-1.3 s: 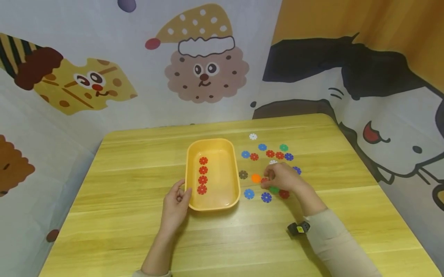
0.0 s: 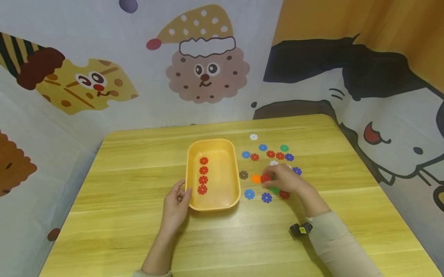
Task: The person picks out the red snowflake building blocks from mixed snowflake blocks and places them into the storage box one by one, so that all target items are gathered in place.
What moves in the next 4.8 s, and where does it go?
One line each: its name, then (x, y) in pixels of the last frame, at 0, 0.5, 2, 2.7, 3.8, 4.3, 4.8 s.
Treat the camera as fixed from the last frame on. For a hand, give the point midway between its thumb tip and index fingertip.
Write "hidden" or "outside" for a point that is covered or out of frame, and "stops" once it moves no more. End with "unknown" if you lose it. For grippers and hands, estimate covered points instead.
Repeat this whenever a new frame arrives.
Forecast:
red snowflake block: (265, 178) (257, 168) (214, 178) (203, 195) (201, 200) stops
right hand: (263, 183) (254, 170) (210, 182) (202, 201) (233, 160) (250, 154) (255, 157)

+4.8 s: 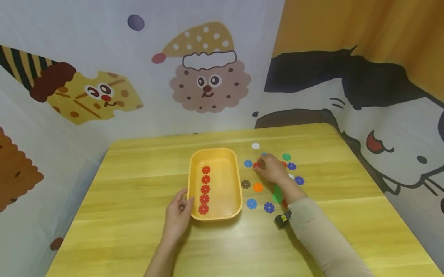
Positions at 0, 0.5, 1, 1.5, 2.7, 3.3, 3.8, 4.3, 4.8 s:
red snowflake block: (256, 165) (258, 167) (258, 166) (250, 161) (223, 159) (216, 164) (216, 170) stops
right hand: (257, 166) (257, 169) (255, 169) (248, 162) (221, 160) (214, 165) (215, 163) (232, 156) (245, 160)

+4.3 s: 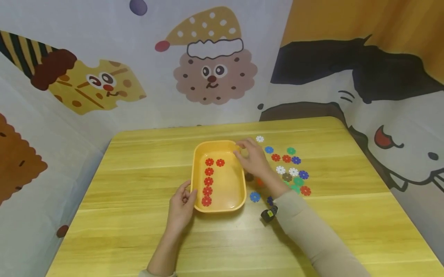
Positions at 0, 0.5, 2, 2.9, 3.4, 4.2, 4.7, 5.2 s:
red snowflake block: (275, 157) (275, 157) (276, 157) (268, 160) (258, 155) (244, 153) (234, 154) (221, 159)
right hand: (236, 149) (249, 153) (278, 158) (268, 161) (257, 158) (243, 155) (233, 156) (220, 162)

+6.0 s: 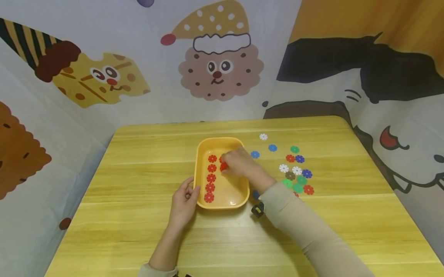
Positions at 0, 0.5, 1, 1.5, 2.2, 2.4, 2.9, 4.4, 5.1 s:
red snowflake block: (290, 158) (290, 158) (290, 158) (290, 158) (290, 157) (290, 157) (290, 157) (269, 154) (251, 158)
right hand: (225, 171) (222, 159) (241, 153) (269, 147) (289, 153) (291, 157) (292, 158) (268, 156) (249, 160)

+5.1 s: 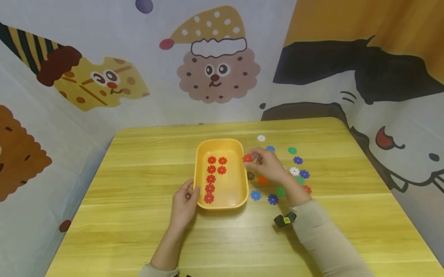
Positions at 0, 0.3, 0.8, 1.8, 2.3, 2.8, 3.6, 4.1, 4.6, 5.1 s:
red snowflake block: (248, 158) (240, 161) (230, 164) (222, 173) (222, 179) stops
right hand: (247, 160) (239, 163) (228, 167) (220, 177) (221, 174) (223, 181) (244, 164) (256, 167) (267, 173) (277, 176)

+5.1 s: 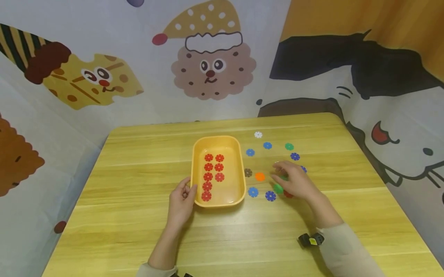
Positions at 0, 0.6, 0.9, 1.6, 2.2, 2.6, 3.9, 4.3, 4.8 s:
red snowflake block: (288, 194) (288, 194) (288, 193) (289, 189) (288, 188) (288, 187) (262, 169) (246, 170) (232, 171)
right hand: (274, 172) (281, 179) (284, 189) (289, 194) (285, 191) (286, 191) (259, 171) (243, 172) (231, 174)

